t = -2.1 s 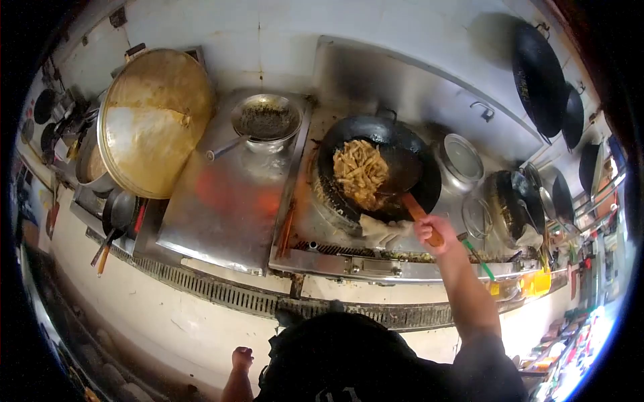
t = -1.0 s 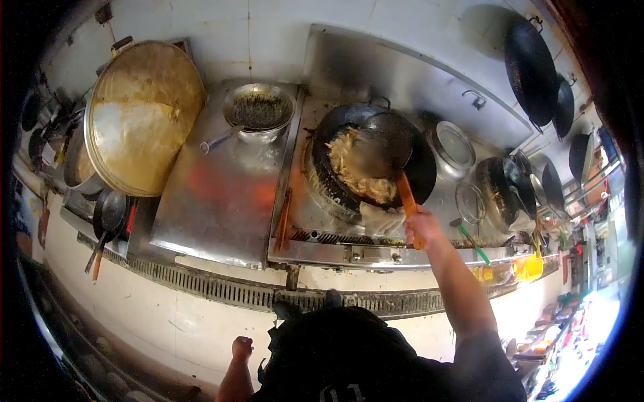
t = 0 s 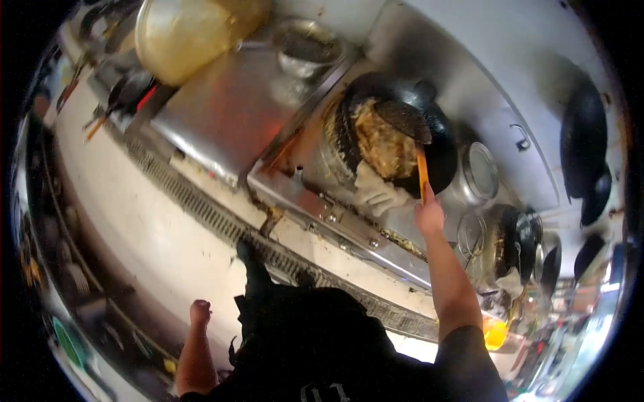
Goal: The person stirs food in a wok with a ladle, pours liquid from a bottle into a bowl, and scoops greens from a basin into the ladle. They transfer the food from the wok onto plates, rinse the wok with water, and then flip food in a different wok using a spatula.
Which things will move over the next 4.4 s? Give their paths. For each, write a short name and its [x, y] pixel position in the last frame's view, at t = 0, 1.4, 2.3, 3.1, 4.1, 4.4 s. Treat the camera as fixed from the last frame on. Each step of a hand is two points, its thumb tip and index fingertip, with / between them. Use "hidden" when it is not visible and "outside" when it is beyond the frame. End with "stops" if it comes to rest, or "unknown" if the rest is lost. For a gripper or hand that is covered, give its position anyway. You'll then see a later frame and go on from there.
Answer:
left hand: [208, 306]/[208, 306] outside outside outside [190, 375]/[192, 375] [147, 352]/[149, 352]
right hand: [420, 208]/[432, 185] [258, 354]/[253, 348] [182, 357]/[182, 353] [277, 375]/[267, 364] [229, 302]/[238, 292] [212, 289]/[223, 286]

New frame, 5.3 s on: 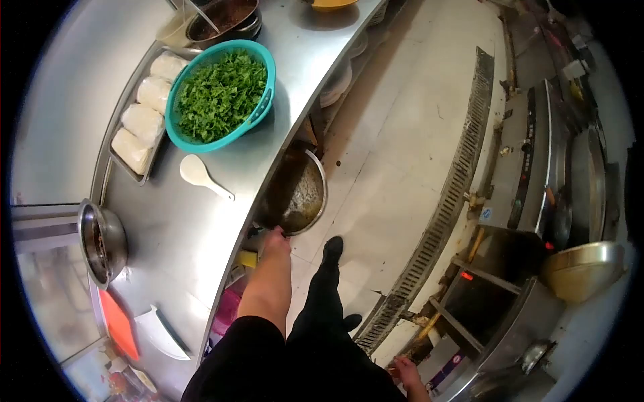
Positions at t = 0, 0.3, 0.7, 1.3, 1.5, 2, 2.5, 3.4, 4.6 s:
greasy steel bowl: [293, 191] [335, 247] [445, 371] [504, 364] stops
left hand: [280, 228]/[279, 226] [312, 282]/[306, 276] [420, 380]/[425, 373] [488, 375]/[487, 371] [472, 377]/[466, 376] [388, 338]/[400, 326] [394, 369]/[395, 367] [410, 381]/[408, 373] [402, 358]/[401, 350]
right hand: [396, 361]/[394, 360] [389, 381]/[389, 377] outside outside outside outside outside outside outside

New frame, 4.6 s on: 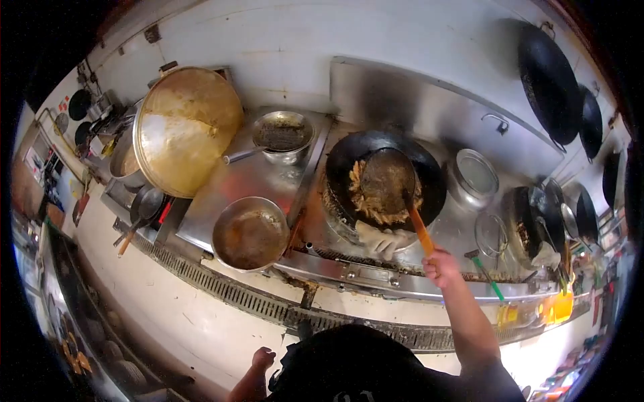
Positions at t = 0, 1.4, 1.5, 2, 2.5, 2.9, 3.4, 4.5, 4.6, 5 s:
mesh skimmer with wooden handle: [402, 195] [420, 218] [427, 221] [424, 190] [417, 182] [391, 172] [395, 194] [409, 206] stops
left hand: [273, 352]/[271, 351] [302, 330]/[303, 324] [326, 335]/[332, 325] [291, 358]/[291, 355] [273, 353]/[272, 350] [274, 355]/[272, 353] [274, 355]/[271, 353] [279, 352]/[274, 343] [279, 351]/[275, 345] [282, 348]/[280, 347]
right hand: [428, 258]/[428, 245] [422, 262]/[425, 244] [422, 260]/[427, 242] [424, 257]/[430, 237] [420, 252]/[427, 230] [410, 255]/[413, 230] [416, 262]/[418, 238] [419, 281]/[426, 258] stops

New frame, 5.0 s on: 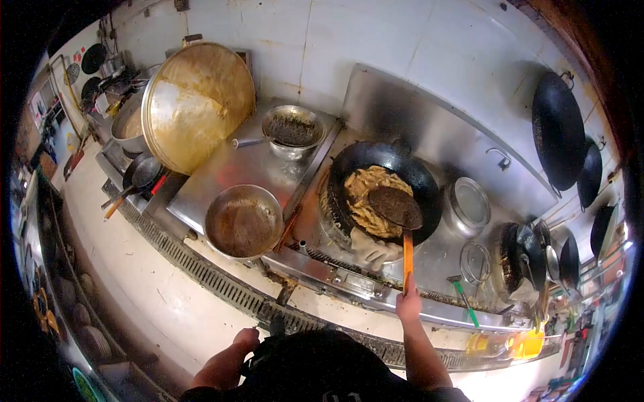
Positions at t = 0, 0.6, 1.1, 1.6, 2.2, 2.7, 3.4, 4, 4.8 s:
mesh skimmer with wooden handle: [404, 222] [405, 222] [405, 223] [407, 224] [412, 218] [407, 206] [439, 192] [409, 206] [418, 203]
right hand: [402, 296]/[413, 274] [400, 296]/[412, 275] [399, 295]/[412, 275] [407, 279]/[406, 274] [406, 274]/[405, 271] [410, 268]/[410, 258] [430, 256]/[438, 240] [424, 266]/[421, 257] [419, 270]/[423, 255]

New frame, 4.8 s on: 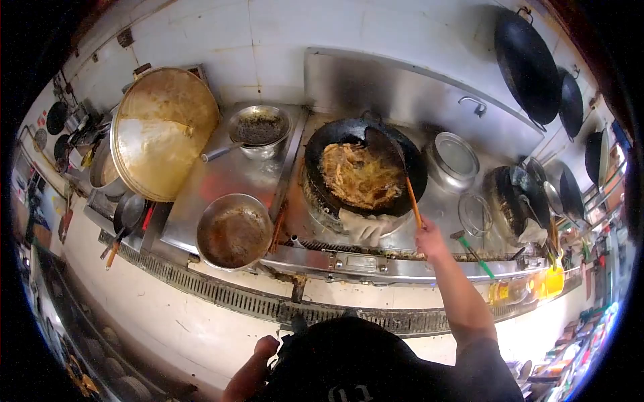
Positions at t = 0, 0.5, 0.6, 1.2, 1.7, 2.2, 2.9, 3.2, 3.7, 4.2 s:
mesh skimmer with wooden handle: [399, 169] [393, 171] [388, 167] [382, 181] [387, 165] [393, 169] [391, 191] [392, 196] stops
left hand: [276, 348]/[275, 347] [275, 349]/[275, 348] [275, 348]/[275, 348] [278, 349]/[276, 350] [277, 351]/[275, 350] [278, 353]/[276, 354] [273, 346]/[273, 345] [268, 344]/[268, 344] [283, 322]/[282, 322] [414, 324]/[408, 324]
right hand: [415, 236]/[417, 219] [410, 241]/[411, 225] [408, 243]/[409, 225] [402, 241]/[403, 222] [390, 229]/[394, 212] [405, 238]/[409, 218] [407, 258]/[415, 236] [435, 277]/[437, 274] [401, 389]/[399, 392] [475, 352]/[474, 352]

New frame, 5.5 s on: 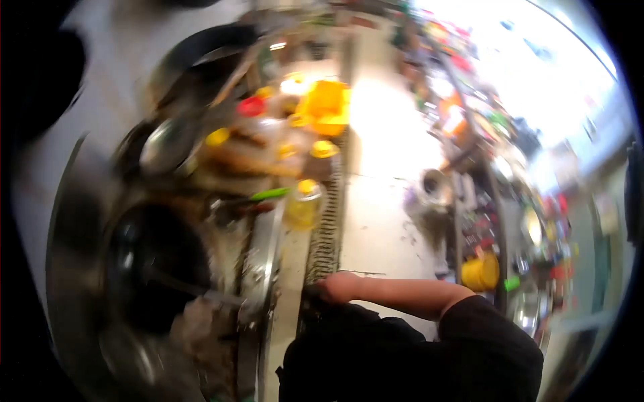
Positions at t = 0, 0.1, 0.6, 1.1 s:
left hand: [279, 366]/[278, 369] [271, 342]/[269, 344] [334, 278]/[328, 279] [378, 248]/[373, 248]
right hand: [326, 299]/[322, 289] [349, 286]/[348, 276] [429, 308]/[430, 303] [517, 312]/[506, 314]

